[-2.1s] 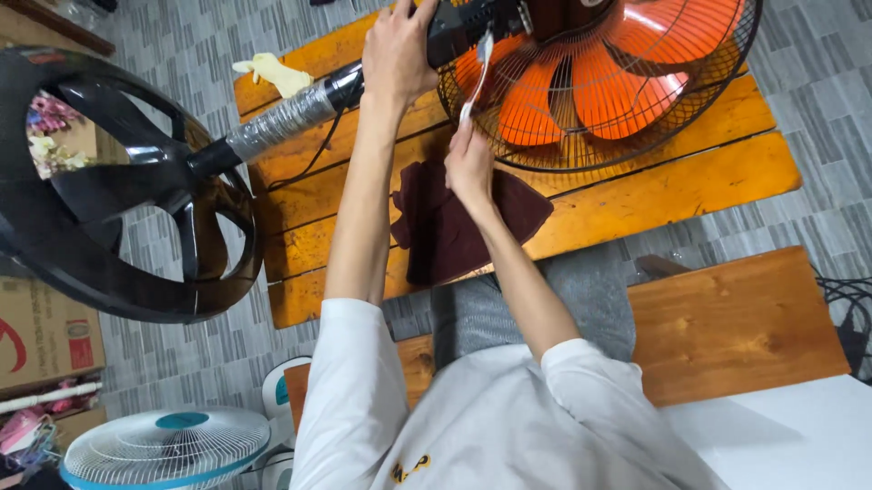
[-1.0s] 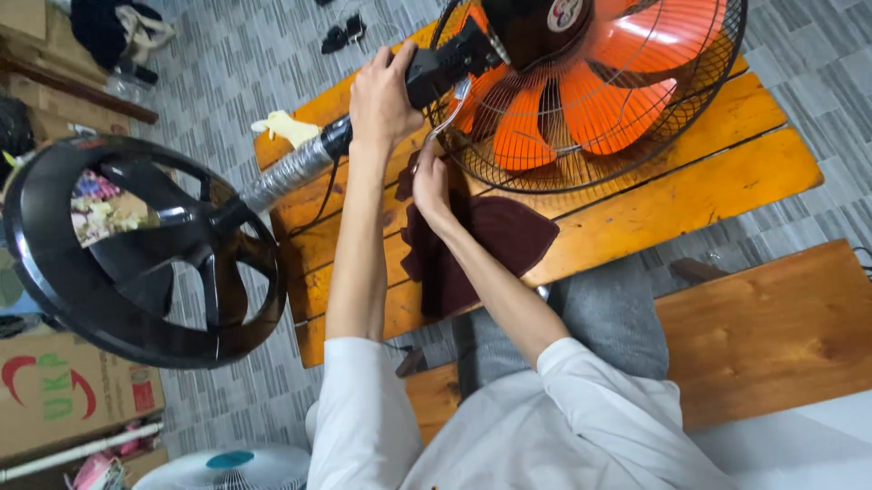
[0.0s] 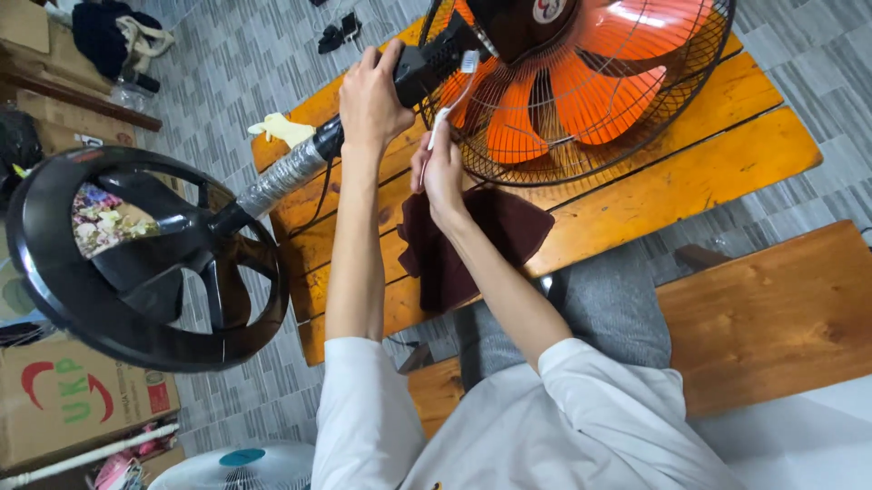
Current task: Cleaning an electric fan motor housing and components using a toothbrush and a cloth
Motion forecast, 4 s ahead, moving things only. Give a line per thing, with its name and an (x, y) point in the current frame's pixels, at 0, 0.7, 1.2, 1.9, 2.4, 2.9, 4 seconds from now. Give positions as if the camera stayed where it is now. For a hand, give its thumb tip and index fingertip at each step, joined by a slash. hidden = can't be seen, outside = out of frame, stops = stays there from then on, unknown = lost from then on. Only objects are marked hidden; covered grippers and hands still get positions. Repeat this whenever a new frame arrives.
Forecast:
white toothbrush: (451, 106) (445, 106) (437, 115) (429, 100) (430, 92) (490, 206) (425, 249)
maroon cloth: (470, 245) (470, 245) (470, 245) (470, 245) (470, 245) (470, 245) (454, 229)
left hand: (395, 108)/(395, 46) (396, 104)/(393, 39) (395, 104)/(392, 40) (396, 104)/(394, 37) (397, 109)/(388, 46) (402, 134)/(362, 49) (409, 223)/(406, 205)
right hand: (443, 121)/(421, 148) (427, 130)/(413, 157) (440, 124)/(432, 146) (430, 139)/(423, 162) (434, 125)/(434, 154) (501, 228)/(504, 253) (431, 248)/(437, 277)

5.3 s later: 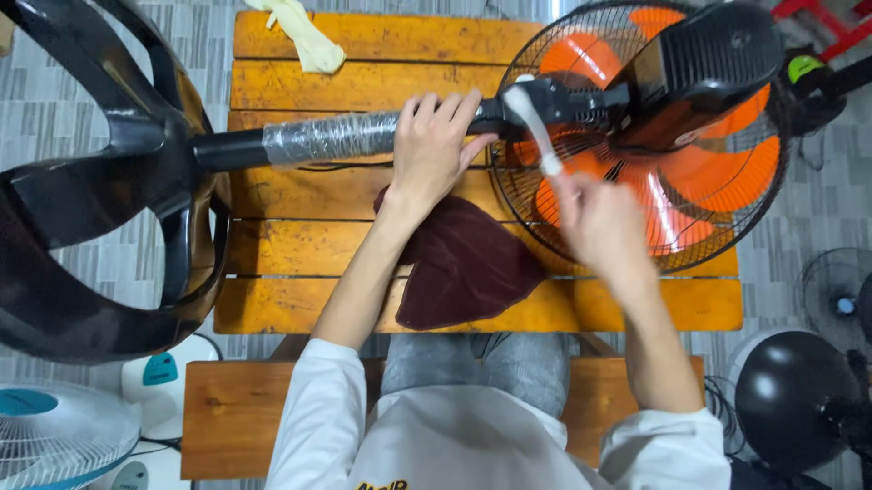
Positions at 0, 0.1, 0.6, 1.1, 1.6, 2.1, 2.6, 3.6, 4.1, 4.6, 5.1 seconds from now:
white toothbrush: (542, 142) (558, 132) (599, 159) (495, 296) (488, 297) (506, 310) (477, 325) (481, 285) (503, 260) (688, 274) (529, 283)
maroon cloth: (461, 261) (461, 261) (461, 261) (461, 261) (458, 266) (442, 250) (437, 271) (435, 266) (437, 258) (429, 249) (486, 254)
left hand: (497, 136)/(475, 94) (497, 137)/(476, 96) (495, 140)/(480, 95) (435, 275)/(418, 275) (397, 275)/(398, 282) (439, 287)/(429, 285) (412, 306)/(427, 293) (435, 302)/(458, 295) (427, 302)/(448, 293) (488, 251)/(502, 241) (486, 250)/(497, 239)
right hand: (557, 178)/(567, 204) (572, 168)/(582, 191) (603, 193)/(609, 227) (511, 319)/(506, 332) (502, 322)/(489, 335) (517, 337)/(505, 349) (489, 344)/(479, 358) (493, 282)/(480, 308) (514, 288)/(503, 290) (691, 317)/(672, 307) (545, 311)/(532, 321)

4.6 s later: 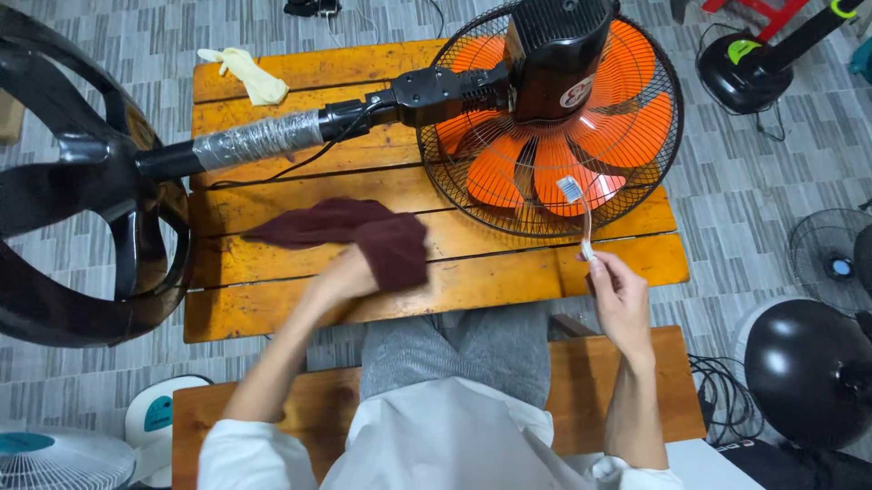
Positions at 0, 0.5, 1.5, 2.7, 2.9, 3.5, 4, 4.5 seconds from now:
white toothbrush: (586, 225) (461, 260) (654, 115) (625, 51) (633, 104) (613, 80) (598, 44) (592, 63)
maroon cloth: (361, 237) (417, 237) (399, 253) stops
left hand: (415, 232)/(428, 223) (413, 231)/(424, 222) (582, 96)/(555, 8) (583, 115)/(553, 22) (584, 110)/(552, 19) stops
right hand: (595, 264)/(579, 258) (479, 284)/(469, 295) (666, 152)/(665, 134) (636, 78)/(628, 83) (644, 140)/(641, 138) (628, 119)/(630, 124) (613, 75)/(628, 99) (609, 86)/(626, 108)

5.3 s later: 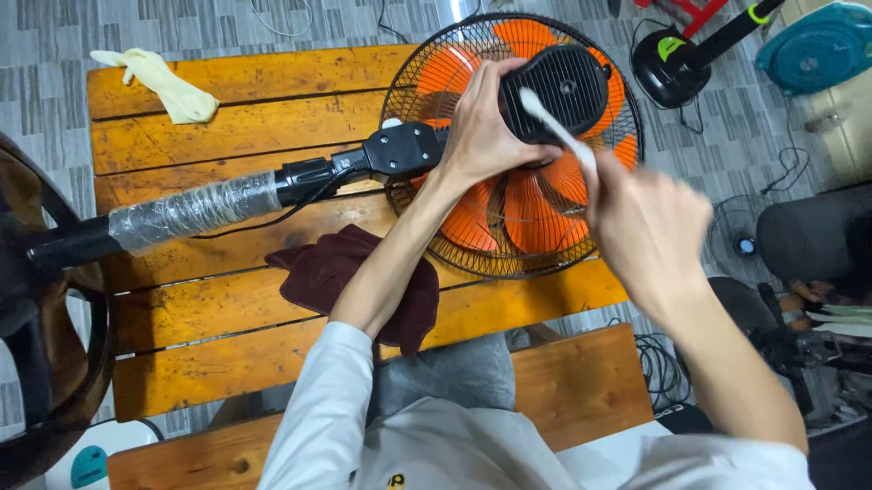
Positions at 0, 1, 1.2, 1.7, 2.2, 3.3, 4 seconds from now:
white toothbrush: (567, 136) (547, 133) (550, 125) (564, 165) (560, 153) (577, 147) (576, 127)
left hand: (565, 151)/(522, 63) (567, 154)/(502, 36) (565, 152)/(504, 37) (564, 154)/(500, 40) (557, 154)/(512, 43) stops
right hand: (585, 160)/(608, 183) (568, 157)/(589, 168) (569, 152)/(594, 170) (587, 184)/(607, 203) (582, 177)/(606, 197) (602, 175)/(619, 195) (599, 147)/(623, 171)

